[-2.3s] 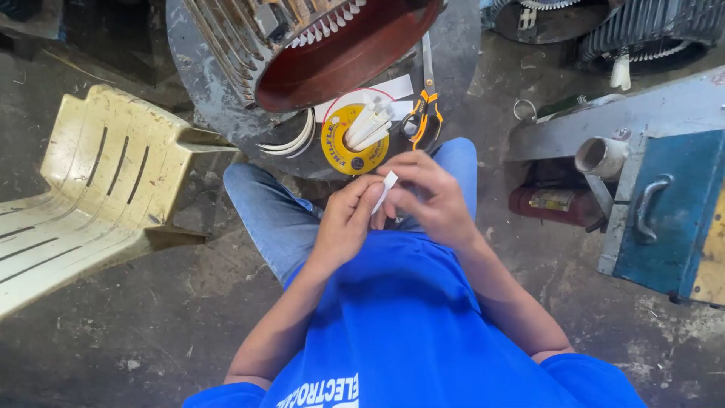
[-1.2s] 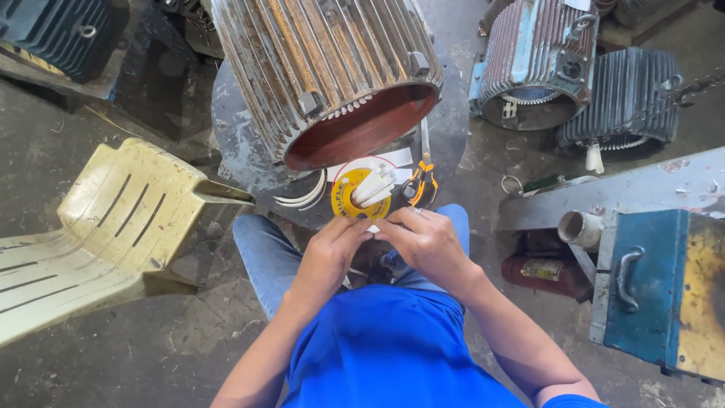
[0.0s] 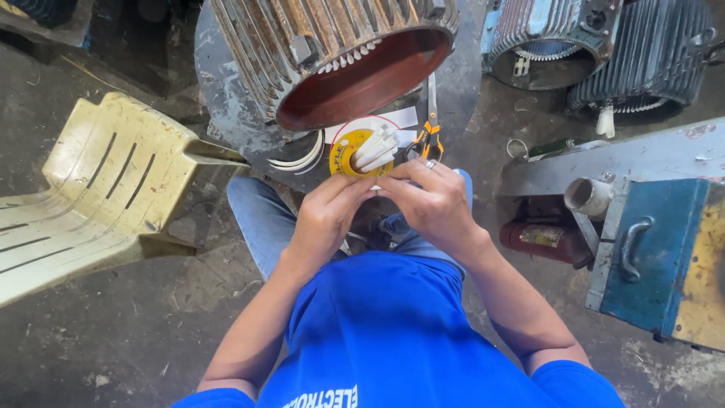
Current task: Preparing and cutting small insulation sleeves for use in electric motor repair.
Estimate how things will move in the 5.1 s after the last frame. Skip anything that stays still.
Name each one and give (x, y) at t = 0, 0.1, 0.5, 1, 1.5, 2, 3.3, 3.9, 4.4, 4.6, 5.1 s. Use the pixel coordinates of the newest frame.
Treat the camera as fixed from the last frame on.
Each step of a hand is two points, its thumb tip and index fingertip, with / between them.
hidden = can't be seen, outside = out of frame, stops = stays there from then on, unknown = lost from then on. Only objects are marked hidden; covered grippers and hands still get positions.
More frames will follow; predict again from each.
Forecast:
white insulation paper strip: (375, 188) (375, 189) (373, 187) (377, 194) (379, 187) (383, 192) (389, 192) stops
left hand: (373, 190)/(379, 179) (373, 190)/(378, 184) (367, 192)/(373, 181) (372, 196)/(379, 191) (373, 190)/(379, 176) (375, 193)/(386, 186) (385, 195)/(386, 182) (376, 195)/(381, 180) (391, 194)/(389, 190) (385, 193)/(384, 186) (391, 196)/(388, 188)
right hand: (381, 185)/(379, 186) (380, 186)/(379, 189) (385, 189)/(383, 184) (380, 192)/(380, 193) (387, 193)/(386, 184) (387, 188)/(387, 190) (394, 194)/(394, 186) (400, 194)/(401, 184) (399, 190)/(398, 190) (400, 196)/(404, 180) (401, 195)/(402, 187)

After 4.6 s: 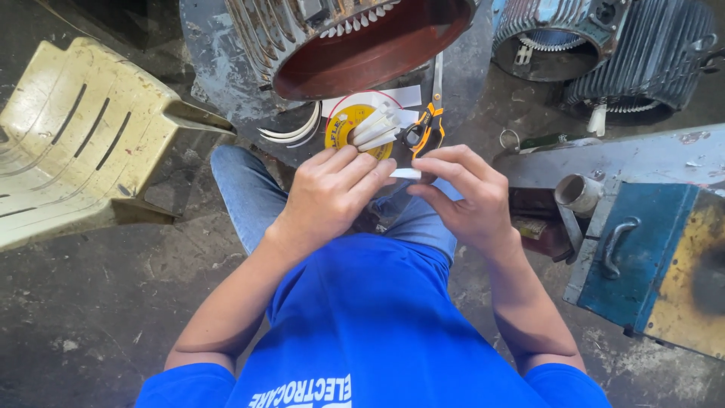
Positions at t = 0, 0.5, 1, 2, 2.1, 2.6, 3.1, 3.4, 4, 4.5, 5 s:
white insulation paper strip: (401, 173) (400, 177) (402, 172) (362, 128) (372, 127) hidden hidden hidden hidden hidden hidden
white insulation paper strip: hidden hidden hidden hidden hidden hidden (310, 122) (304, 121) (296, 125) (358, 177) (367, 159)
left hand: (391, 175)/(390, 168) (396, 179)/(392, 170) (373, 176)/(375, 165) (344, 125)/(357, 125) (354, 127)/(365, 126) (354, 137)/(360, 117) (307, 150)/(298, 134) (305, 137)/(295, 138) (305, 150)/(293, 151) (368, 201)/(363, 192) (361, 159)/(367, 158)
right hand: (407, 180)/(412, 163) (406, 179)/(407, 170) (417, 180)/(425, 152) (401, 171)/(411, 148) (409, 175)/(419, 153) (400, 188)/(405, 166) (361, 218)/(357, 201) (368, 212)/(364, 195) (356, 213)/(351, 196) (365, 178)/(358, 171) (368, 167)/(374, 152)

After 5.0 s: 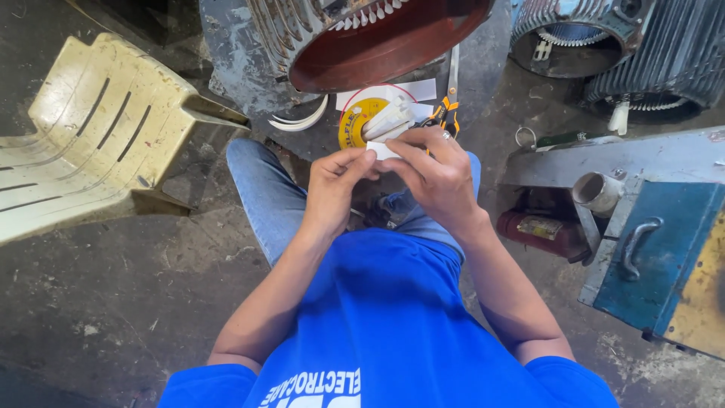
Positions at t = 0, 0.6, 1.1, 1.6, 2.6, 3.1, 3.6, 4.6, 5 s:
white insulation paper strip: (383, 151) (381, 168) (380, 170) (382, 169) (384, 179) (390, 181) (388, 176) (392, 179) (393, 188)
left hand: (377, 151)/(383, 150) (376, 164)/(384, 158) (374, 166)/(378, 167) (379, 161)/(384, 170) (384, 173)/(392, 178) (388, 183)/(398, 179) (375, 174)/(383, 180) (390, 178)/(395, 182) (387, 183)/(393, 191)
right hand: (385, 159)/(390, 143) (383, 172)/(381, 166) (383, 175)/(380, 170) (388, 173)/(383, 169) (389, 182)/(389, 177) (394, 186)/(391, 175) (404, 179)/(399, 170) (394, 179)/(394, 176) (395, 187)/(392, 182)

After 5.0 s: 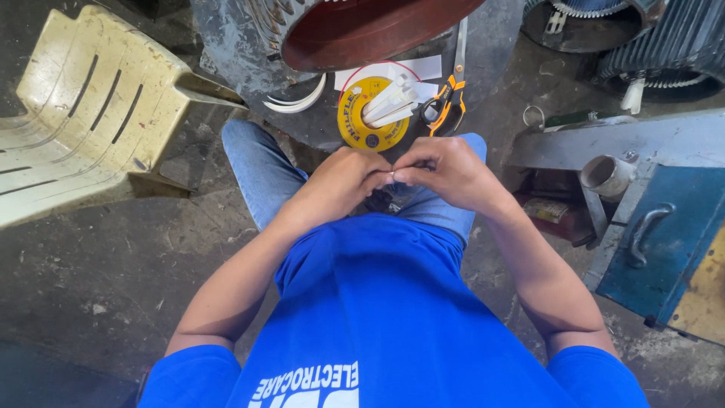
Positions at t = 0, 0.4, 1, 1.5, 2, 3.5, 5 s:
white insulation paper strip: (393, 177) (397, 171) (398, 174) (404, 158) (401, 158) (408, 162) (398, 169)
left hand: (388, 172)/(394, 180) (391, 171)/(398, 179) (394, 173)/(400, 184) (400, 158)/(409, 168) (398, 157)/(404, 172) (385, 170)/(386, 151) (390, 172)/(394, 160)
right hand: (395, 176)/(392, 171) (403, 173)/(400, 171) (398, 169)/(405, 173) (409, 141)/(408, 150) (406, 147)/(402, 146) (406, 170)/(406, 151) (398, 169)/(400, 162)

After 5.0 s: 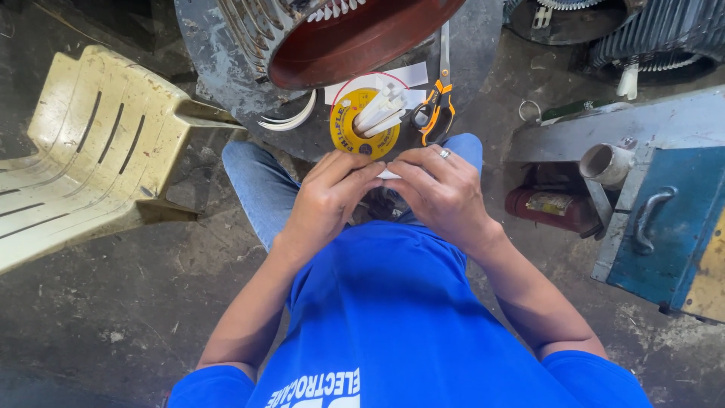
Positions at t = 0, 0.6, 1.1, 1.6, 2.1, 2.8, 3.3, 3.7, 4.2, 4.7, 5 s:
white insulation paper strip: (387, 175) (392, 178) (395, 178) (395, 184) (398, 181) (403, 179) (406, 178) (403, 183) (386, 162) (376, 112) hidden
left hand: (380, 178)/(383, 166) (387, 181)/(391, 177) (390, 183)/(391, 168) (386, 182)/(390, 182) (395, 182)/(389, 182) (401, 179)/(397, 174) (399, 177)/(397, 177) (399, 183)/(395, 181) (382, 178)/(367, 141) (287, 137)/(278, 126) (290, 132)/(280, 123)
right hand: (387, 175)/(389, 168) (398, 173)/(397, 178) (402, 182)/(404, 174) (399, 178)/(399, 184) (401, 182)/(401, 180) (404, 185)/(404, 175) (409, 180)/(411, 167) (407, 188)/(409, 179) (413, 163)/(416, 156) (374, 130)/(377, 105) (372, 154)/(391, 105)

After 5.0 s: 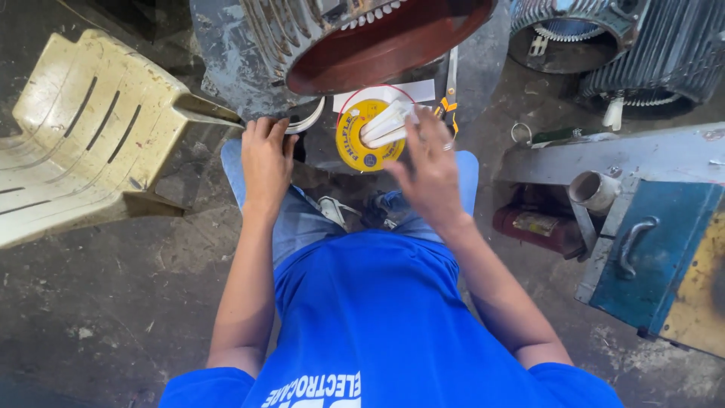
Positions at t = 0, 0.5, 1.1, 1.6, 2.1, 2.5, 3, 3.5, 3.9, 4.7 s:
white insulation paper strip: (306, 121) (322, 114) (390, 161) (401, 182) (397, 166) (401, 177) (404, 181) (403, 182) (404, 177) (405, 174)
left hand: (297, 135)/(288, 125) (321, 124)/(309, 122) (375, 180)/(380, 177) (379, 171)/(379, 162) (388, 171)/(387, 148) (392, 173)/(399, 174) (395, 186)/(401, 170) (398, 184)/(401, 172) (395, 178)/(402, 180) (394, 168)/(399, 178)
right hand: (380, 163)/(404, 118) (396, 164)/(427, 122) (382, 176)/(375, 167) (409, 179)/(397, 174) (396, 172)/(396, 159) (398, 176)/(397, 169) (400, 183)/(397, 170) (407, 183)/(401, 179) (401, 179)/(396, 178) (403, 171)/(400, 175)

